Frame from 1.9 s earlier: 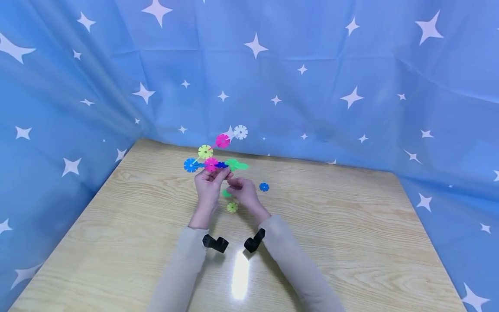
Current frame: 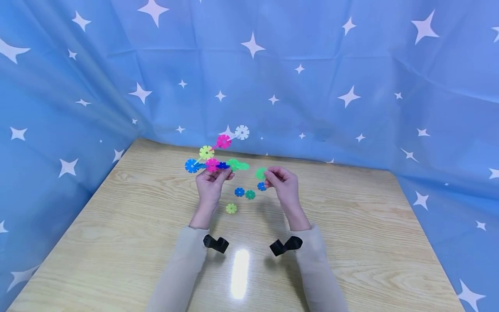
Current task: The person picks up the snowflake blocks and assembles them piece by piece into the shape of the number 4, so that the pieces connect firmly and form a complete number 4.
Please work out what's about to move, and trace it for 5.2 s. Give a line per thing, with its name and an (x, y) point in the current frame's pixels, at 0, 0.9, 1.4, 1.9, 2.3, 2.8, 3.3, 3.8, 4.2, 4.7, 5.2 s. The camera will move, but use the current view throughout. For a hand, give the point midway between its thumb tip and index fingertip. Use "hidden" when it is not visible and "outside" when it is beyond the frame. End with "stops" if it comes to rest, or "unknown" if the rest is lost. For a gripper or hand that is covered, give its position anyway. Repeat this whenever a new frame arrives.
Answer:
multicolored snowflake block assembly: (213, 166) (215, 165) (217, 166) (219, 165) (221, 166) (227, 170) (227, 173) stops
right hand: (270, 172) (268, 172) (269, 171) (271, 170) (272, 171) (278, 171) (277, 170) (278, 170) (276, 178) (272, 187) (268, 186)

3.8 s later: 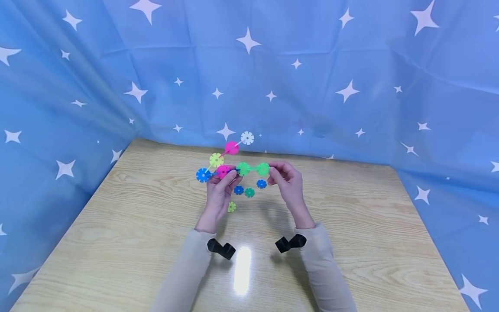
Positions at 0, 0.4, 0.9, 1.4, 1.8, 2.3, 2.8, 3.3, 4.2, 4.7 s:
blue snowflake block: (261, 184) (261, 184) (261, 184) (260, 183) (264, 184) (264, 190) (262, 190) (250, 181) stops
right hand: (276, 168) (274, 176) (271, 185) (267, 184) (269, 187) (270, 188) (271, 191) (260, 186) stops

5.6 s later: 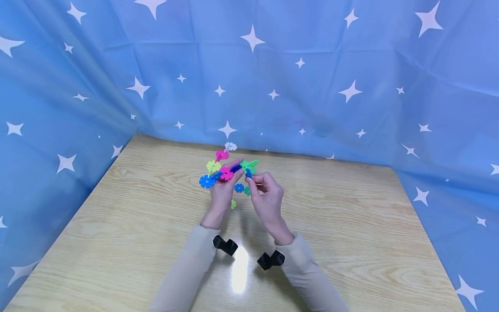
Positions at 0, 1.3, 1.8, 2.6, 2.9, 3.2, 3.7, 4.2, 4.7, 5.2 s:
blue snowflake block: (249, 173) (239, 172) (240, 173) (240, 172) (240, 171) (239, 171) (239, 170) (241, 172) (242, 171) (243, 169)
dark green snowflake block: (248, 191) (248, 191) (249, 187) (248, 183) (247, 182) stops
left hand: (249, 165) (239, 161) (240, 162) (241, 163) (239, 162) (238, 161) (239, 160) (241, 162) (242, 161) (244, 158)
right hand: (255, 181) (256, 193) (256, 187) stops

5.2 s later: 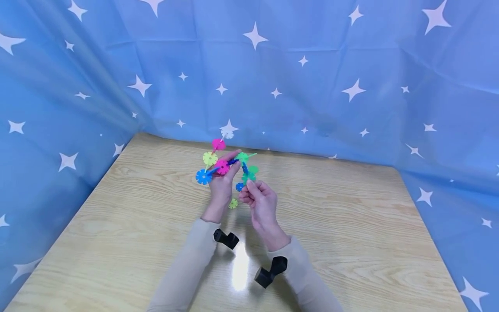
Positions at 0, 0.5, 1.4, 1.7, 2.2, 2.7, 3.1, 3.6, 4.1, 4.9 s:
blue snowflake block: (240, 186) (240, 186) (240, 186) (240, 186) (240, 186) (244, 186) (253, 177) (261, 154) (254, 156) (248, 158)
left hand: (246, 157) (247, 163) (254, 167) (251, 167) (246, 166) (245, 165) (246, 167) stops
right hand: (255, 185) (253, 190) (254, 188) (246, 193) (247, 191) (250, 190) (260, 174) (270, 149) (260, 151) (253, 157)

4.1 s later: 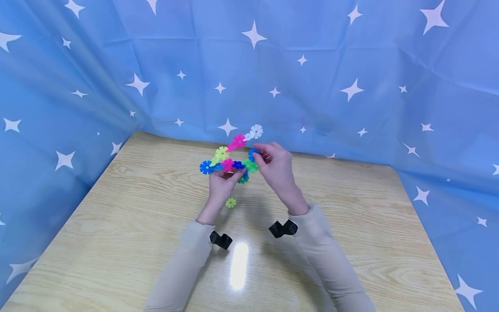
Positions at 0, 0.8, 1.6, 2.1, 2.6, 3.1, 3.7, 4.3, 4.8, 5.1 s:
multicolored snowflake block assembly: (227, 165) (224, 166) (221, 164) (210, 161) (210, 160) (209, 161) (207, 162) (213, 164) (218, 165) (220, 166)
blue snowflake block: (246, 174) (244, 175) (242, 172) (230, 169) (231, 168) (230, 168) (228, 170) (233, 171) (237, 174) (239, 175)
dark green snowflake block: (242, 179) (242, 180) (241, 178) (230, 175) (229, 174) (229, 175) (226, 177) (231, 179) (234, 181) (236, 181)
blue snowflake block: (253, 155) (247, 157) (243, 154) (231, 150) (232, 150) (231, 150) (229, 151) (235, 155) (241, 158) (242, 160)
yellow snowflake block: (231, 202) (231, 202) (231, 202) (231, 202) (231, 202) (231, 203) (230, 200) (255, 151) (246, 147) (244, 150)
left hand: (249, 168) (248, 169) (245, 166) (235, 162) (233, 161) (233, 162) (232, 163) (236, 168) (242, 170) (243, 171)
right hand: (259, 150) (252, 157) (256, 153) (240, 193) (236, 205) (238, 205) (238, 196) (266, 149) (258, 145) (255, 146)

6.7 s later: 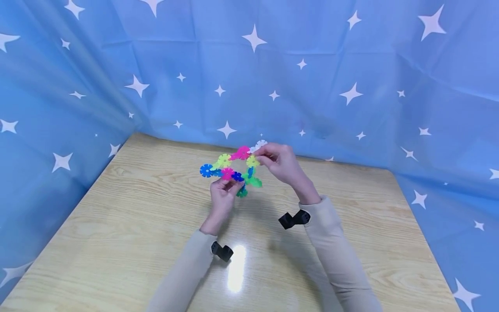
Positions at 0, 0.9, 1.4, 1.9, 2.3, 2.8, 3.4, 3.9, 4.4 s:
multicolored snowflake block assembly: (228, 174) (226, 173) (228, 170) (226, 167) (225, 169) (225, 169) (228, 168) (221, 165) (219, 165)
blue snowflake block: (244, 186) (243, 185) (246, 182) (244, 180) (243, 181) (243, 181) (247, 180) (242, 175) (240, 174)
dark green snowflake block: (242, 192) (241, 192) (244, 189) (242, 187) (241, 188) (242, 187) (246, 186) (242, 182) (239, 182)
blue snowflake block: (250, 172) (248, 171) (251, 167) (249, 164) (248, 165) (248, 167) (251, 165) (243, 158) (241, 158)
yellow snowflake block: (253, 161) (250, 160) (253, 156) (257, 153) (255, 156) (251, 157) (251, 156) (243, 147) (241, 147)
left hand: (249, 182) (248, 181) (250, 179) (248, 177) (248, 177) (248, 178) (252, 175) (246, 169) (245, 169)
right hand: (261, 158) (259, 158) (262, 153) (266, 150) (264, 152) (257, 154) (255, 152) (267, 156) (259, 174)

